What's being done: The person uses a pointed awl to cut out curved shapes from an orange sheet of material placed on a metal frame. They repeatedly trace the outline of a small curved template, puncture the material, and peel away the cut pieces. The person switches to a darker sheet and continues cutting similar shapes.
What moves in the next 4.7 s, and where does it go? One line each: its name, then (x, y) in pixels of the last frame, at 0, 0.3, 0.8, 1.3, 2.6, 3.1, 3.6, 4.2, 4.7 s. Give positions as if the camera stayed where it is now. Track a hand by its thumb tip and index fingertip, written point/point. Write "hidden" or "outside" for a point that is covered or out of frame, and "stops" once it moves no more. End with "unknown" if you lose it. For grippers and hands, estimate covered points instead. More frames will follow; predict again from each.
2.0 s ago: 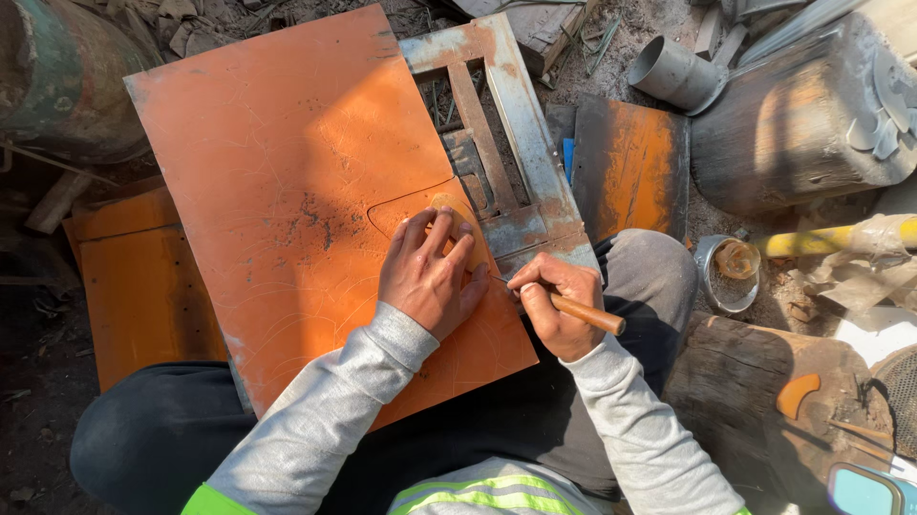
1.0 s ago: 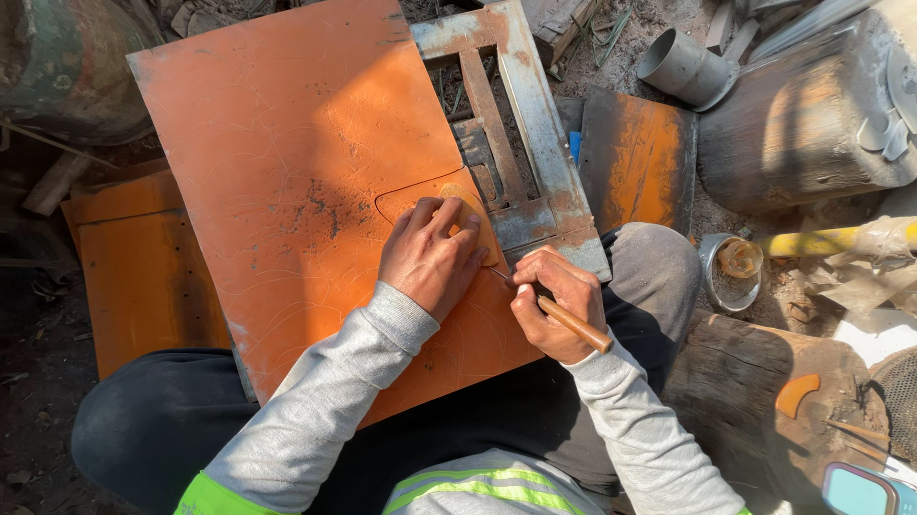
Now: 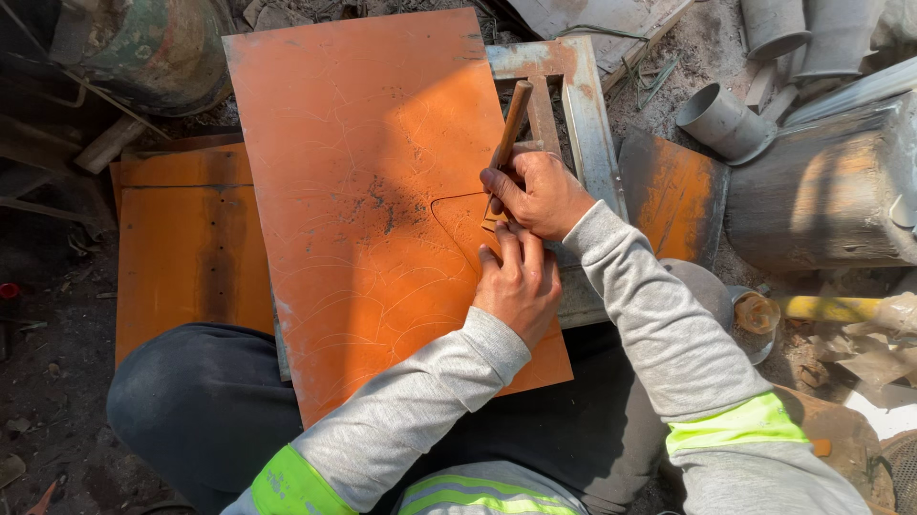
large orange sheet with scribed outlines: (393, 215) (392, 213) (391, 209) (410, 204) (408, 213) (407, 211) (411, 207) (427, 219) (441, 263)
wooden-handled awl: (506, 147) (502, 149) (626, 93) (561, 195) (638, 213) (607, 314) (564, 371) (566, 391) (592, 446)
small curved orange template: (496, 225) (495, 225) (502, 216) (521, 223) (522, 229) (450, 304) (411, 332) (424, 345) (452, 394)
left hand: (536, 273)/(530, 248) (534, 270)/(529, 243) (533, 273)/(524, 247) (540, 272)/(505, 197) (535, 276)/(505, 199) (458, 358)/(460, 328) (406, 376)/(396, 349) (423, 406)/(413, 354) (421, 436)/(434, 398)
right hand: (482, 173)/(492, 191) (479, 181)/(492, 194) (574, 119)/(575, 131) (537, 215)/(540, 222) (597, 204)/(586, 197) (582, 287)/(569, 280) (526, 365)/(538, 339) (567, 370)/(563, 372) (564, 452)/(585, 423)

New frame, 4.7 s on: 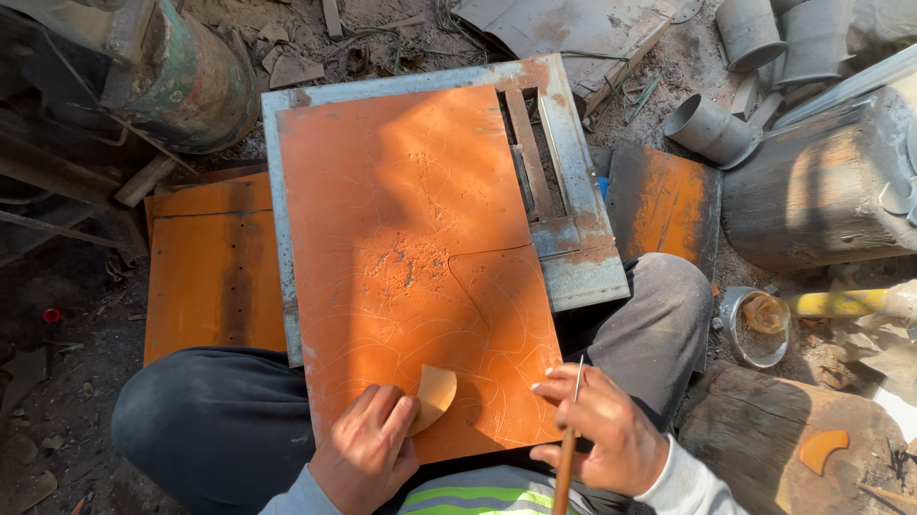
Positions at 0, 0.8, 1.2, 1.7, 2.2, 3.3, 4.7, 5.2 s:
large orange sheet with scribed outlines: (418, 269) (427, 283) (425, 294) stops
wooden-handled awl: (569, 441) (528, 205) (524, 213) (535, 189) (542, 199) (548, 232) (528, 236) (526, 239)
small curved orange template: (434, 395) (348, 251) (372, 260) (452, 230) (424, 199) (486, 237) (479, 246) (478, 246)
left hand: (406, 437)/(415, 399) (313, 249)/(312, 245) (336, 247)/(339, 242) (427, 203)/(444, 200) (393, 207)/(390, 196) (441, 268)/(456, 261) (416, 241)/(411, 224) (425, 254)/(418, 236)
right hand: (542, 447)/(561, 418) (509, 189)/(507, 179) (501, 192)/(497, 184) (508, 168)/(499, 172) (507, 181)/(502, 181) (526, 234)/(516, 216) (508, 255)/(507, 224) (507, 259)/(506, 226)

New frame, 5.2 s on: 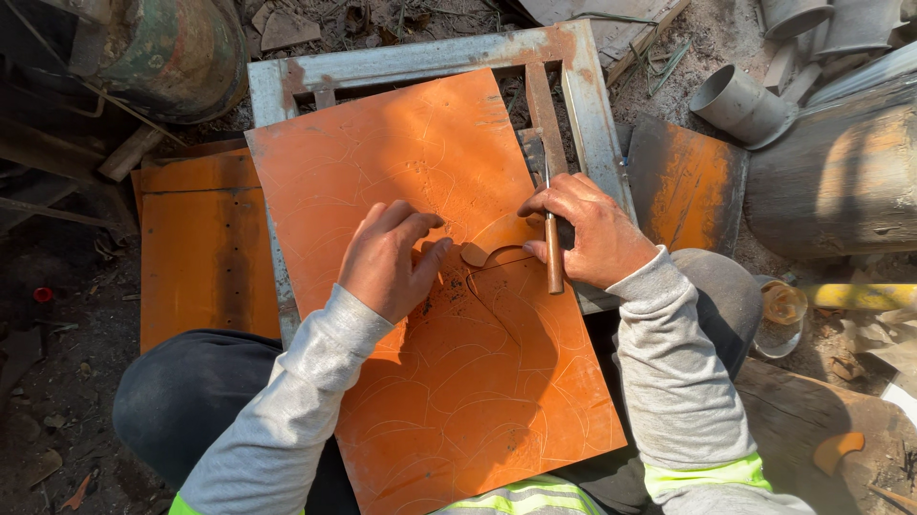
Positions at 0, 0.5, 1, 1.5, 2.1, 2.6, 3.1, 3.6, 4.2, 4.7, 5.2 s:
large orange sheet with scribed outlines: (436, 286) (437, 287) (437, 287) (432, 284) (381, 240) (411, 253) (429, 248) (423, 246) (424, 235) stops
wooden-handled awl: (552, 229) (556, 232) (561, 231) (552, 217) (495, 276) (507, 333) (513, 316) (523, 352) (527, 351) stops
small curved orange template: (500, 235) (503, 235) (498, 233) (495, 229) (466, 237) (481, 310) (482, 301) (470, 301) (479, 297) stops
left hand: (445, 243)/(437, 223) (471, 258)/(466, 239) (467, 251)/(468, 230) (326, 410)/(265, 389) (234, 224)/(229, 204) (370, 157)/(357, 140) (433, 119)/(429, 115) (429, 295)/(444, 272) (430, 303)/(448, 274) (428, 301)/(452, 270) (428, 303)/(454, 270)
right hand: (530, 249)/(531, 214) (536, 237)/(536, 215) (532, 228)/(536, 215) (529, 210)/(531, 195) (502, 256)/(494, 227) (513, 316)/(499, 283) (513, 299)/(497, 275) (495, 341)/(491, 312) (495, 340)/(496, 314) (497, 338)/(499, 312) (510, 344)/(500, 314)

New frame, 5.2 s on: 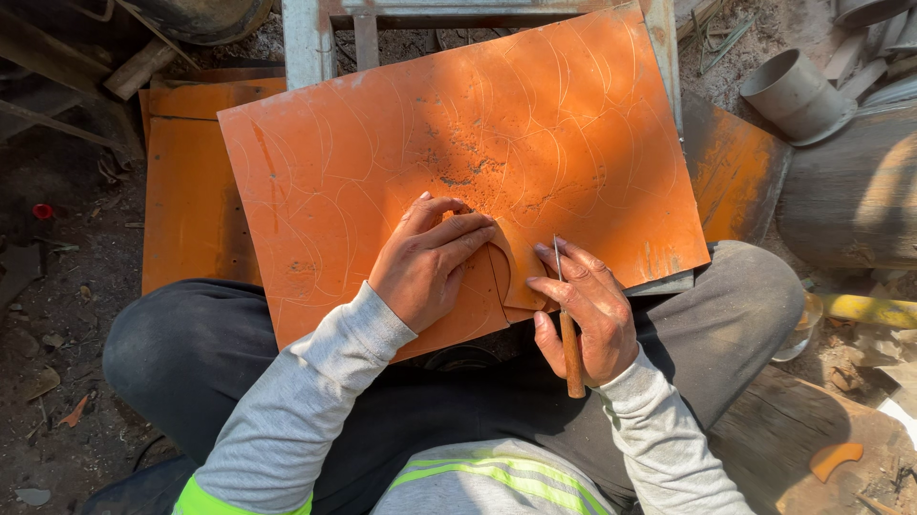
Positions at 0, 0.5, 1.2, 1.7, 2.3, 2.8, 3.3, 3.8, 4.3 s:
wooden-handled awl: (567, 323) (566, 322) (566, 324) (568, 320) (628, 255) (596, 228) (604, 263) (605, 376) (585, 370)
left hand: (459, 260)/(492, 228) (459, 260)/(493, 228) (467, 268)/(496, 239) (516, 301)/(512, 248) (515, 296)/(512, 253) (518, 303)/(514, 251) (516, 300)/(514, 249) (516, 304)/(511, 255) (519, 294)/(511, 261)
right hand: (541, 312)/(536, 280) (541, 310)/(538, 281) (542, 311)/(538, 282) (544, 308)/(538, 278) (592, 241)/(585, 235) (560, 221)/(549, 222) (574, 247)/(560, 251) (576, 353)/(568, 356) (549, 341)/(546, 336)

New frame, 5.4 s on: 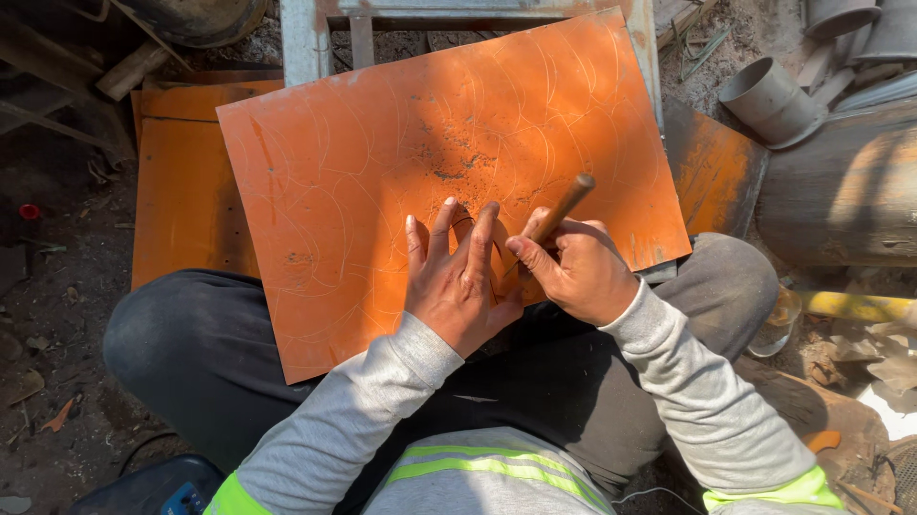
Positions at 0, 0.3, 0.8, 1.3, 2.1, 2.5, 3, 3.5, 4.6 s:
large orange sheet with scribed outlines: (453, 189) (449, 188) (450, 188) (449, 194) (448, 194) (453, 195) (453, 191) (455, 187) (455, 169)
wooden-handled awl: (545, 230) (525, 222) (521, 217) (596, 199) (492, 150) (542, 131) (663, 198) (657, 196) (650, 222)
small curved orange template: (506, 255) (498, 247) (498, 252) (515, 259) (496, 229) (501, 221) (514, 244) (511, 219) (530, 229)
left hand: (517, 297)/(490, 203) (517, 300)/(483, 204) (519, 296)/(478, 202) (514, 298)/(495, 205) (529, 290)/(508, 253) (527, 286)/(510, 245) (520, 303)/(507, 260) (507, 274)/(497, 251) (503, 188)/(511, 186)
right hand: (512, 244)/(523, 251) (498, 243)/(508, 254) (496, 235)/(506, 237) (546, 210)/(539, 209) (466, 183)/(484, 196) (511, 148)/(516, 166) (632, 192)/(618, 208) (623, 193)/(612, 207) (618, 191)/(606, 191)

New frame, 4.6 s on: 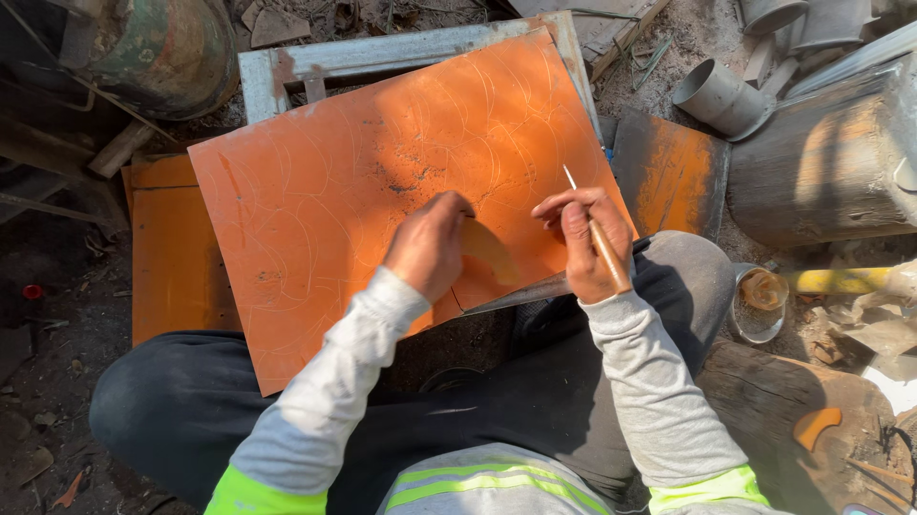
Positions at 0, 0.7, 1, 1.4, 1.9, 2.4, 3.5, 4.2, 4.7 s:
wooden-handled awl: (596, 232) (572, 290) (570, 290) (570, 290) (569, 291) (570, 292) (570, 291) (580, 287) (588, 199)
small curved orange template: (490, 250) (516, 239) (514, 239) (512, 237) (511, 239) (513, 241) (511, 241) (513, 240) (508, 218)
left hand: (460, 215)/(468, 212) (464, 247)/(481, 222) (457, 244)/(475, 221) (455, 246)/(477, 223) (460, 241)/(476, 224) (459, 250)/(476, 227) (458, 247)/(475, 227) (460, 243)/(470, 208) (527, 283)/(529, 229)
right hand: (562, 207)/(552, 208) (539, 287)/(537, 261) (536, 288)/(535, 261) (541, 287)/(534, 261) (535, 290)/(535, 268) (535, 292)/(536, 272) (534, 292)/(535, 267) (543, 285)/(545, 260) (549, 192)/(546, 186)

